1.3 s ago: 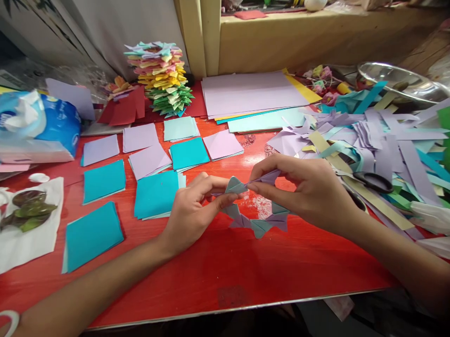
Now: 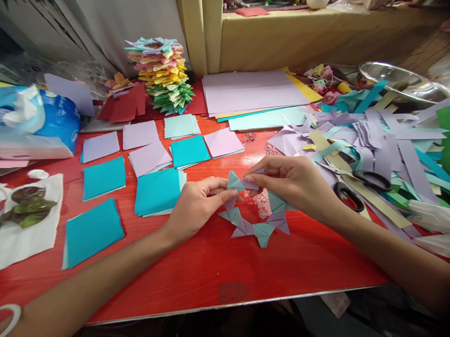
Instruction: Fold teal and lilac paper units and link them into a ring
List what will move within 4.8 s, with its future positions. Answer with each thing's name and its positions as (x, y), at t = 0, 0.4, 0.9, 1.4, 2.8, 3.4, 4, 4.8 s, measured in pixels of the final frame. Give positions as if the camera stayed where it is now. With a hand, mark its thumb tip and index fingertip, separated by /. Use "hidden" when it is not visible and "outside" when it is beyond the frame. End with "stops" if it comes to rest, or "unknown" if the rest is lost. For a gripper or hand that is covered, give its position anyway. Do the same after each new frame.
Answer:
teal and lilac origami ring: (257, 208) (240, 168) (236, 157) (240, 159) (253, 178) (256, 184) stops
left hand: (239, 192)/(240, 191) (217, 166)/(215, 172) (212, 163)/(211, 168) (221, 170)/(217, 172) (231, 186)/(232, 178) (229, 189)/(234, 183) (229, 189)/(232, 183) (229, 191)/(237, 186)
right hand: (247, 178)/(245, 183) (269, 146)/(249, 148) (241, 184)/(237, 186) (242, 180)/(240, 190) (261, 173)/(254, 173) (262, 179)/(254, 183) (263, 182)/(253, 189) (260, 183)/(253, 190)

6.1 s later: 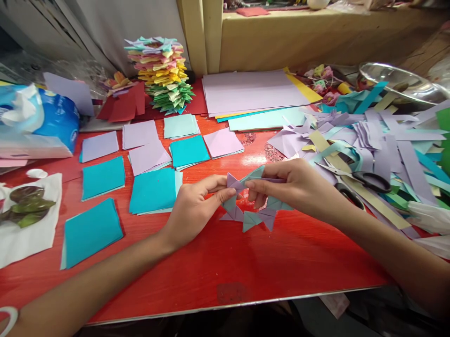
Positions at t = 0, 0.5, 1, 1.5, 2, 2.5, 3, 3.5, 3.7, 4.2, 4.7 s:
teal and lilac origami ring: (252, 199) (247, 207) (240, 185) (239, 197) (242, 212) (240, 209) (236, 201) (235, 211) (240, 197) outside (149, 38)
left hand: (236, 190)/(239, 190) (236, 185)/(236, 192) (226, 176)/(223, 170) (227, 176)/(226, 172) (234, 181)/(232, 186) (231, 179)/(230, 185) (226, 175)/(226, 176) (232, 181)/(233, 181) (229, 177)/(229, 173) outside (141, 22)/(144, 30)
right hand: (249, 184)/(252, 200) (239, 188)/(244, 206) (246, 163)/(243, 184) (241, 177)/(238, 183) (237, 190)/(238, 196) (238, 184)/(239, 192) (239, 180)/(239, 186) (236, 185)/(240, 199) (241, 172)/(238, 180) (255, 147)/(244, 158) (247, 155)/(240, 165)

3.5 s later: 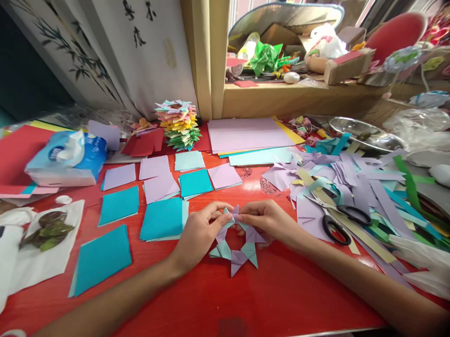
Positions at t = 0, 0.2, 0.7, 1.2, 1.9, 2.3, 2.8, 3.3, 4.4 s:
teal and lilac origami ring: (236, 239) (240, 226) (163, 76) (174, 103) stops
stack of lilac and pale teal paper squares: (224, 176) (224, 176) (224, 176) (224, 176) (224, 176) (225, 175) (227, 179) (232, 180) (240, 198)
left hand: (233, 211)/(234, 211) (231, 208)/(230, 204) (151, 80)/(151, 83) (169, 91)/(170, 95) (197, 179)/(205, 167) (222, 180)/(218, 169) (223, 176)/(226, 172) (229, 173)/(229, 169) (230, 196)/(230, 179)
right hand: (237, 215)/(240, 228) (241, 204)/(238, 210) (251, 184)/(243, 191) (246, 189)/(240, 196) (244, 200)/(241, 208) (241, 181)/(239, 176) (242, 175)/(239, 167) (239, 179)/(236, 186) (250, 193)/(249, 201)

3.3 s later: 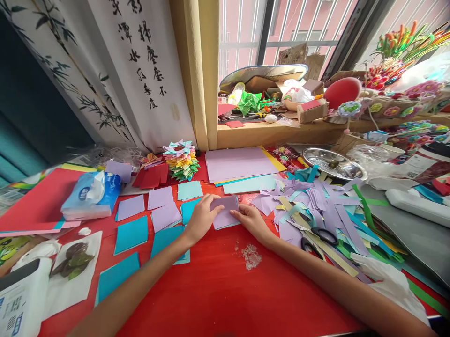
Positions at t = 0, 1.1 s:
stack of lilac and pale teal paper squares: (225, 212) (231, 227)
left hand: (223, 205)/(223, 202) (224, 225)/(224, 211)
right hand: (231, 211)/(229, 215) (240, 223)/(240, 229)

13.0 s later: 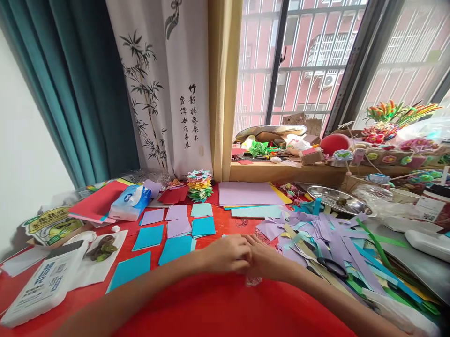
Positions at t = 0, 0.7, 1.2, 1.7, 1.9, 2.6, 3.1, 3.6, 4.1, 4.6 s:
pale teal paper sheet: (237, 247) (236, 249) (242, 240) (246, 246) (243, 244) (243, 248) (243, 248) (243, 248) (240, 253) (238, 276)
left hand: (252, 269)/(251, 268) (233, 260)/(236, 243) (228, 237)/(235, 235) (237, 240)/(236, 244) (237, 239)/(235, 243) (240, 247)/(240, 236) (239, 246)/(239, 237) (240, 246)/(239, 237) (240, 246)/(238, 250) (240, 248)/(237, 253)
right hand: (241, 268)/(235, 249) (239, 258)/(238, 236) (254, 230)/(250, 233) (249, 237)/(240, 236) (252, 233)/(241, 232) (246, 242)/(244, 243) (247, 242)/(243, 240) (247, 243)/(242, 244) (243, 247)/(244, 250) (240, 254)/(244, 261)

